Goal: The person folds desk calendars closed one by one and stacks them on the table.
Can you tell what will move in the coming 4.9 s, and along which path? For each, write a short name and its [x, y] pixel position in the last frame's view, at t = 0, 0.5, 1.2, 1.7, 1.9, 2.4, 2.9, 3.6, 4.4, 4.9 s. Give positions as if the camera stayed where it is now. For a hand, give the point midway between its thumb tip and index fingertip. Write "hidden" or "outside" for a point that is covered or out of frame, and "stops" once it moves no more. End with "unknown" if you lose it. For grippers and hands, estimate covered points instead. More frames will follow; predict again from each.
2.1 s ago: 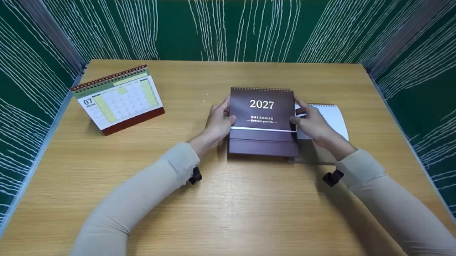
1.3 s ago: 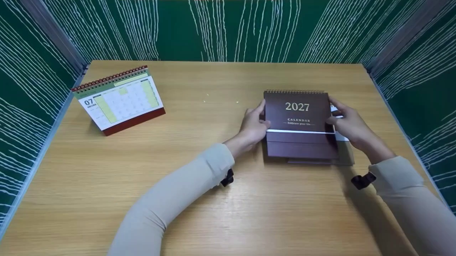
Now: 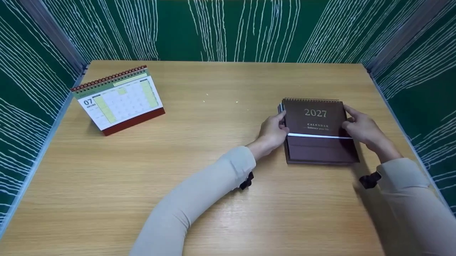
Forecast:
left hand: [295, 118] [294, 120] [294, 121] [291, 121] [284, 120] [243, 104] [193, 94] [133, 95] [93, 107] [96, 109]
right hand: [354, 111] [352, 113] [353, 115] [354, 113] [352, 109] [327, 100] [291, 93] [246, 90] [198, 83] [171, 80]

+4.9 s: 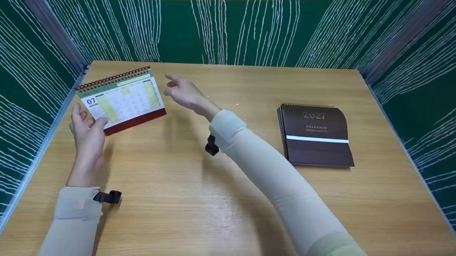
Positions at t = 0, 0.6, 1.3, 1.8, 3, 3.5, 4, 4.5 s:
right hand: [174, 81] [160, 76] [157, 75] [156, 68] [153, 58] [154, 55] [158, 55] [161, 58]

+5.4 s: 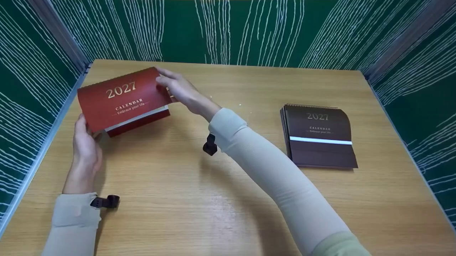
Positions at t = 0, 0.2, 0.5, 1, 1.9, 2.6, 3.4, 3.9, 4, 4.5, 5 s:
red 2027 desk calendar: [126, 102] [127, 101] [126, 101] [128, 102] [128, 102] [128, 102] [139, 106] [160, 106] [166, 105] [192, 108] [220, 110]
left hand: [100, 107] [99, 107] [97, 105] [99, 103] [100, 104] [100, 104] [109, 101] [130, 97] [136, 95] [166, 94] [196, 95]
right hand: [166, 71] [167, 74] [169, 76] [170, 80] [169, 82] [167, 77] [179, 78] [201, 80] [208, 80] [235, 86] [263, 90]

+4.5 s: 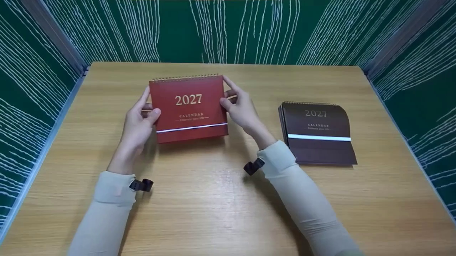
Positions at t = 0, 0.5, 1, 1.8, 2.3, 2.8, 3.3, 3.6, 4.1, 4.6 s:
red 2027 desk calendar: [190, 108] [217, 110] [230, 113] [232, 116] [231, 116] [230, 118] [230, 119] [229, 121] [230, 125] [230, 127]
left hand: [163, 95] [193, 95] [207, 96] [210, 98] [211, 103] [211, 105] [211, 106] [210, 107] [210, 111] [211, 112]
right hand: [232, 85] [259, 89] [271, 92] [271, 96] [269, 99] [267, 102] [266, 103] [266, 104] [264, 108] [263, 110]

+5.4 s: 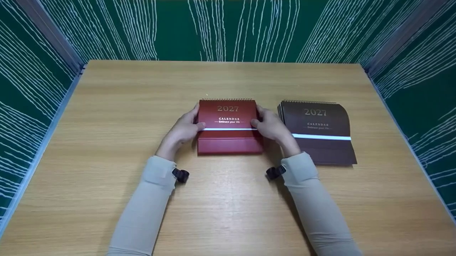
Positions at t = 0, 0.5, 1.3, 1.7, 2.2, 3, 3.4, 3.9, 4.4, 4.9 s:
left hand: [211, 111] [208, 104] [225, 100] unknown
right hand: [263, 110] [264, 103] [250, 99] [246, 105] [244, 109] [243, 112] stops

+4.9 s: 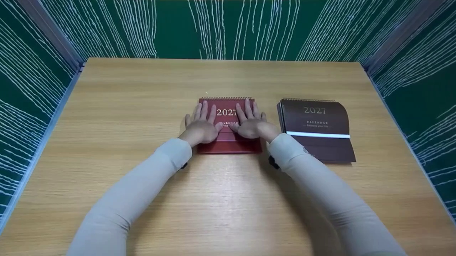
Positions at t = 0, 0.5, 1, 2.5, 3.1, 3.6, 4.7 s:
left hand: [227, 112] [226, 113] [220, 102] [206, 109] [209, 111] [210, 113] [210, 102]
right hand: [243, 112] [246, 112] [257, 100] [269, 109] [265, 109] [265, 109] [269, 101]

